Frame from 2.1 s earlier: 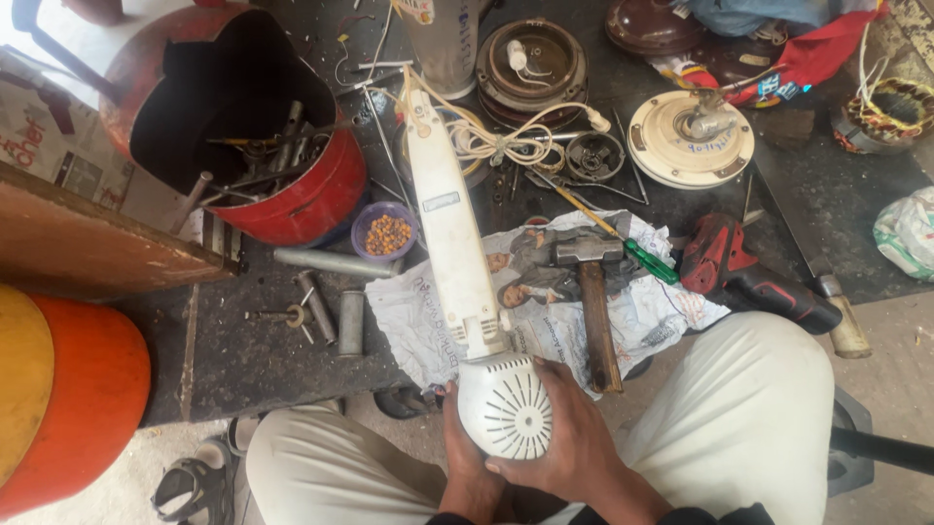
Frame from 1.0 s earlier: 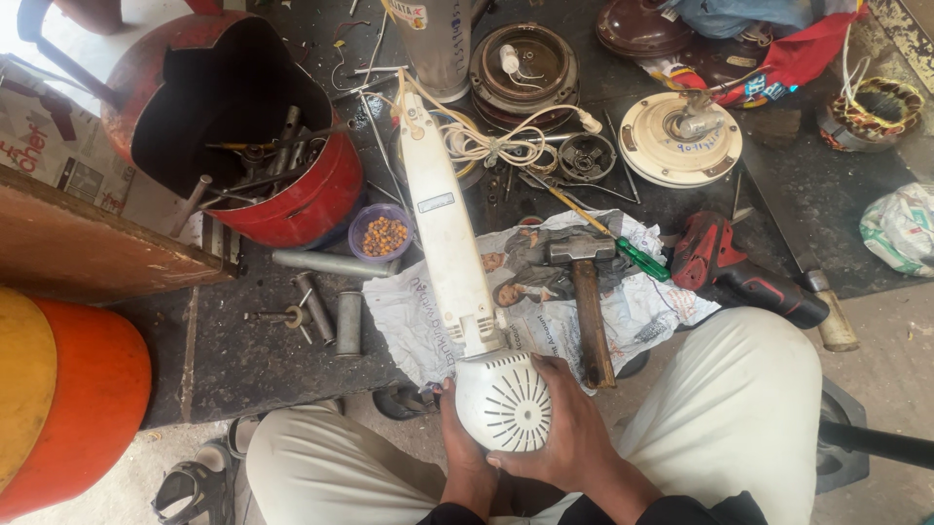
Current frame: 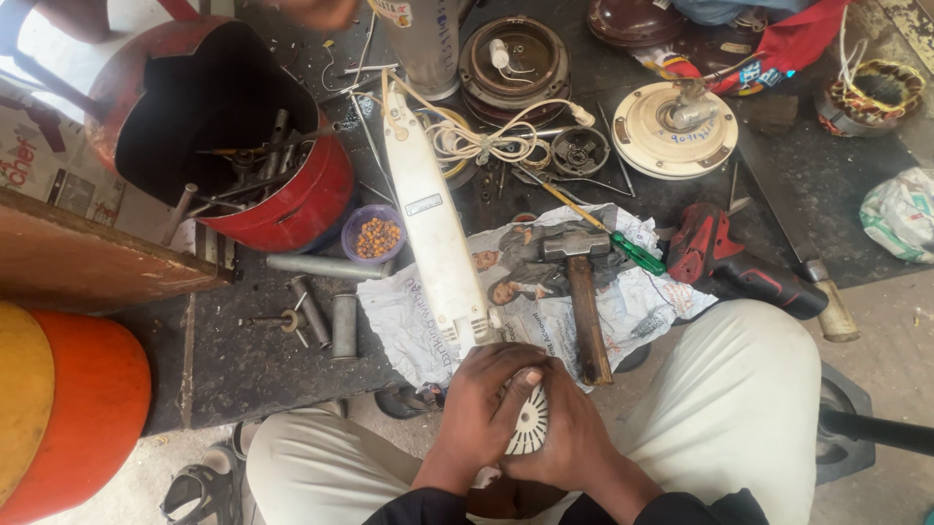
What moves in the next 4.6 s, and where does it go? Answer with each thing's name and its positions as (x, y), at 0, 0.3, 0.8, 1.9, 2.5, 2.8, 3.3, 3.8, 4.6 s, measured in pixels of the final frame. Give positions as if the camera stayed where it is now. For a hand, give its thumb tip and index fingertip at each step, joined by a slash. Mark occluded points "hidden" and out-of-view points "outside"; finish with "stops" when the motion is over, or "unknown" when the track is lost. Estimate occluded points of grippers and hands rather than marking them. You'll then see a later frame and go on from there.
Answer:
white vented motor cover: (518, 413) (519, 408) (530, 413) (527, 407) (510, 398) stops
left hand: (536, 374)/(541, 358) (535, 369)/(534, 354) (540, 372)/(539, 359) (533, 367)/(535, 359) (498, 359)/(506, 345) (527, 421)/(457, 374) (549, 419)/(480, 378) (550, 422)/(482, 377) (546, 409)/(477, 368)
right hand: (500, 453)/(531, 361) (498, 458)/(529, 354) (561, 381)/(560, 331) (558, 366)/(536, 371) (539, 357)/(518, 370) (538, 358)/(519, 368) (543, 359)/(519, 368) (541, 359)/(514, 373) (538, 361)/(510, 370)

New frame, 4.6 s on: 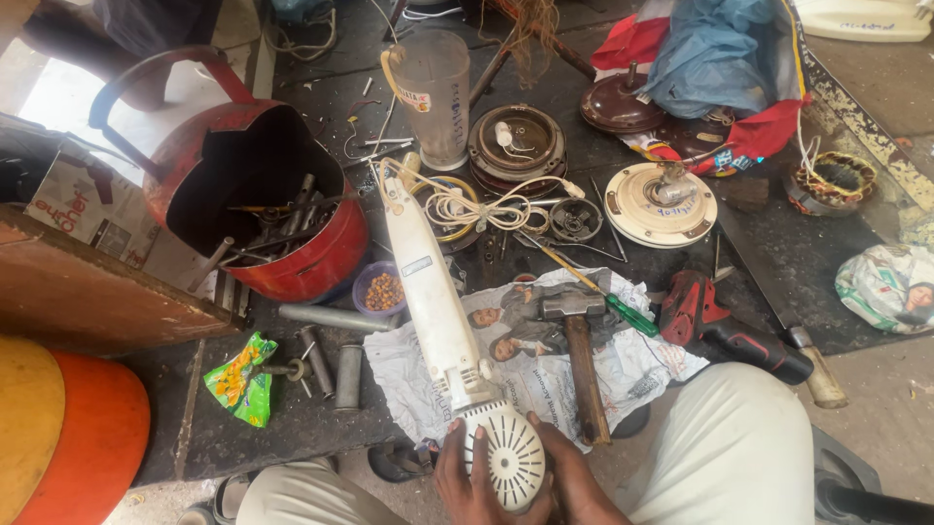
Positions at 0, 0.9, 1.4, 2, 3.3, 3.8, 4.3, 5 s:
white wall fan body with motor and cord: (445, 343) (449, 339) (450, 339) (451, 339) (454, 312) (463, 330) (466, 332) (473, 335)
white vented motor cover: (505, 455) (493, 455) (487, 457) (489, 456) (428, 463) (347, 376) (370, 365) (378, 363)
left hand: (545, 471)/(477, 424) (537, 477)/(468, 428) (539, 478)/(466, 428) (538, 480)/(467, 427) (524, 441)/(396, 392) (321, 401)/(329, 390) (384, 406)/(371, 396) (482, 460)/(448, 413)

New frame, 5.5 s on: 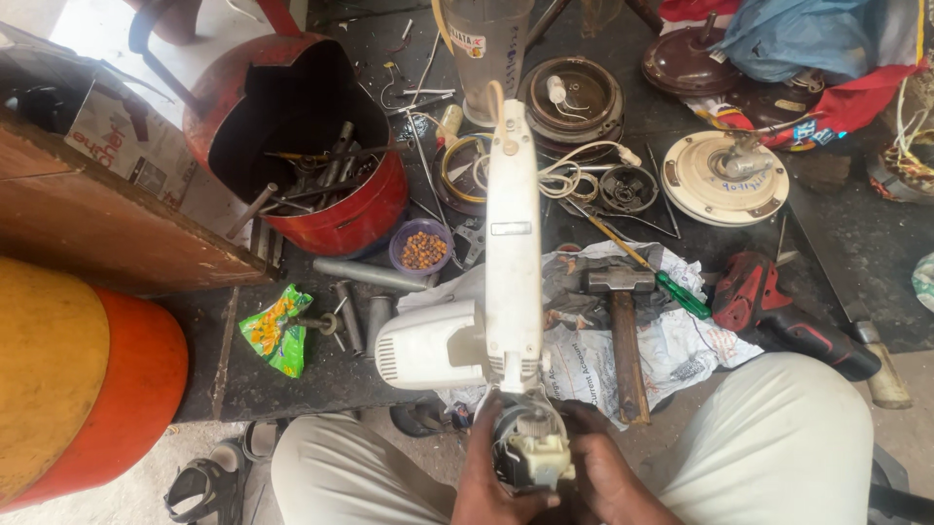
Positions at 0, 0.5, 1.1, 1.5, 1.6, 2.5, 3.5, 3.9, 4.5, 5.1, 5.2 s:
white wall fan body with motor and cord: (514, 321) (511, 314) (515, 315) (518, 315) (518, 315) (525, 309) stops
red and black cordless drill: (771, 309) (771, 309) (771, 309) (771, 309) (771, 309) (771, 309) (771, 309) (771, 309) (771, 309) (757, 292) (758, 292)
left hand: (560, 494)/(498, 400) (553, 478)/(481, 401) (547, 481)/(472, 406) (543, 484)/(469, 409) (544, 483)/(469, 408) (553, 477)/(474, 403) (557, 479)/(476, 403) (557, 480)/(474, 403) (554, 461)/(476, 403) (553, 469)/(487, 396) (554, 469)/(484, 398)
right hand: (566, 443)/(551, 405) (564, 430)/(550, 406) (579, 412)/(574, 405) (602, 333)/(595, 317) (600, 330)/(592, 317) (545, 380)/(536, 373) (529, 424)/(525, 423) (533, 427)/(529, 425) (541, 394)/(525, 378) (742, 332)/(766, 253) (755, 327)/(773, 253)

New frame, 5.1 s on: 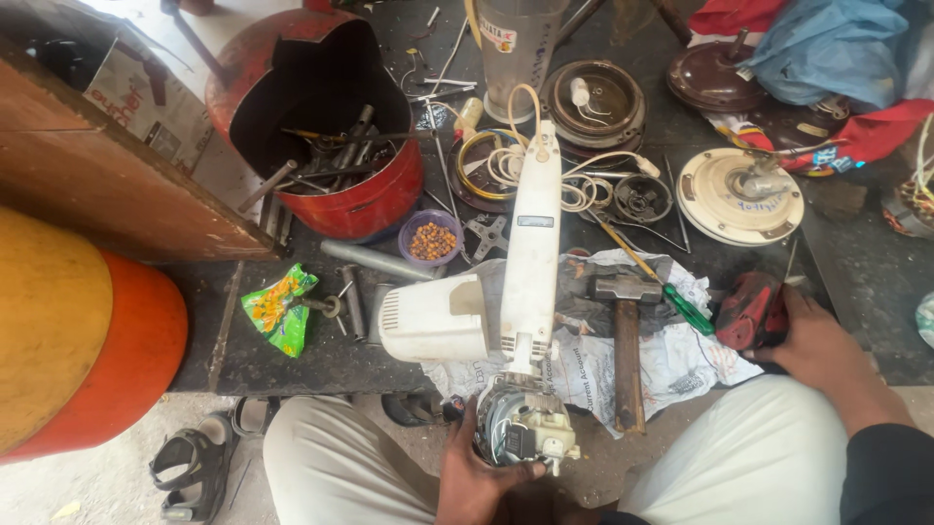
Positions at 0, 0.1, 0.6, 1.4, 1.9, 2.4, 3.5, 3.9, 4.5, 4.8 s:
red and black cordless drill: (759, 314) (760, 313) (774, 443) (663, 450) (640, 447) (632, 434) (761, 308) (754, 306) stops
left hand: (542, 470)/(482, 392) (543, 470)/(478, 394) (544, 479)/(481, 398) (549, 476)/(484, 397) (548, 474)/(481, 394) (551, 472)/(475, 400) (541, 463)/(477, 389) (543, 454)/(478, 389) (539, 444)/(483, 387) (430, 347)/(427, 342)
right hand: (740, 352)/(771, 275) (753, 348)/(779, 276) (699, 484)/(668, 401) (651, 514)/(621, 443) (650, 511)/(624, 448) (649, 501)/(630, 444) (767, 342)/(778, 285) (657, 379)/(673, 347) (572, 404)/(540, 404) (564, 416)/(539, 411)

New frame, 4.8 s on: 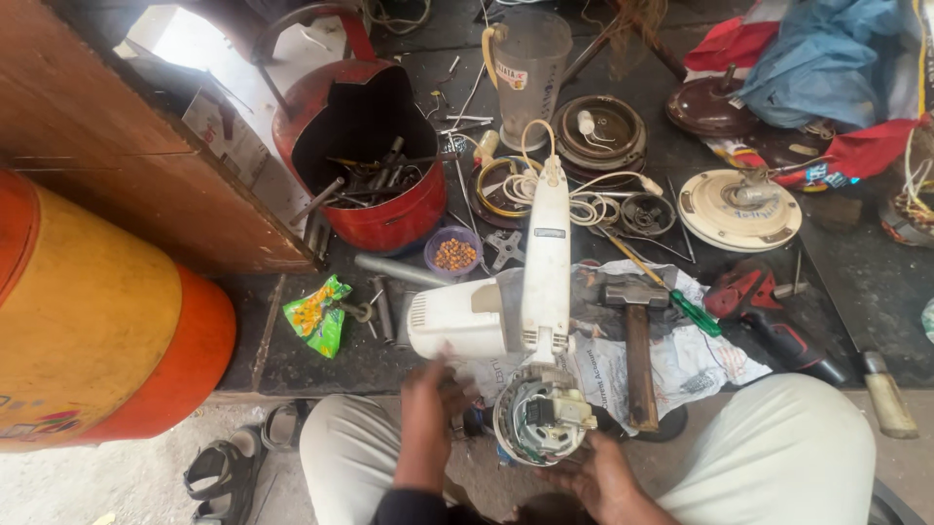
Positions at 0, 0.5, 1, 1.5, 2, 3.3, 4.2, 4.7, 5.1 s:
white vented motor cover: (457, 321) (461, 309) (485, 371) (569, 403) (553, 396) (540, 400) (560, 412) stops
left hand: (453, 354)/(449, 354) (471, 315)/(413, 291) (532, 394)/(418, 352) (565, 456)/(558, 329) (583, 413)/(512, 324) (474, 387)/(472, 391) (496, 417)/(541, 421) (502, 418)/(535, 417) (520, 442)/(540, 427)
right hand: (583, 429)/(558, 426) (577, 426)/(547, 426) (573, 419)/(543, 423) (564, 421)/(547, 416) (572, 410)/(541, 416) (586, 406)/(551, 409) (559, 455)/(589, 356) (574, 460)/(582, 354) (574, 451)/(578, 347)

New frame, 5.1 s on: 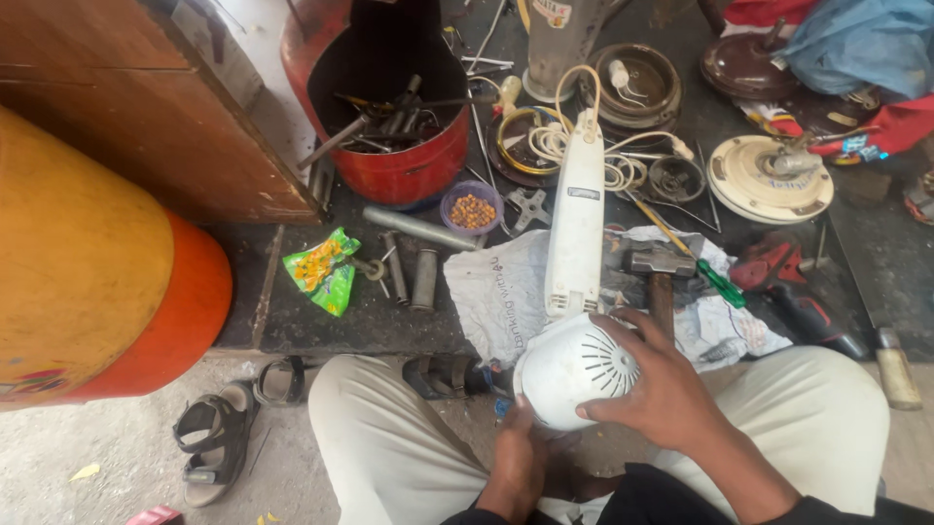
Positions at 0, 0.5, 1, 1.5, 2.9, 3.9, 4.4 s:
white wall fan body with motor and cord: (574, 271) (570, 271) (570, 274) (577, 274) (527, 296) (559, 298) (560, 290)
white vented motor cover: (575, 372) (571, 371) (571, 371) (581, 378) (520, 414) (550, 409) (555, 395)
left hand: (525, 403)/(543, 389) (563, 432)/(547, 398) (556, 433)/(546, 397) (527, 380)/(540, 382) (505, 379)/(534, 381) (505, 367)/(537, 380) (503, 365)/(539, 380)
right hand: (589, 415)/(597, 314) (589, 432)/(580, 319) (593, 430)/(589, 319) (599, 428)/(613, 318) (546, 454)/(573, 403) (586, 423)/(579, 373) (596, 399)/(579, 365)

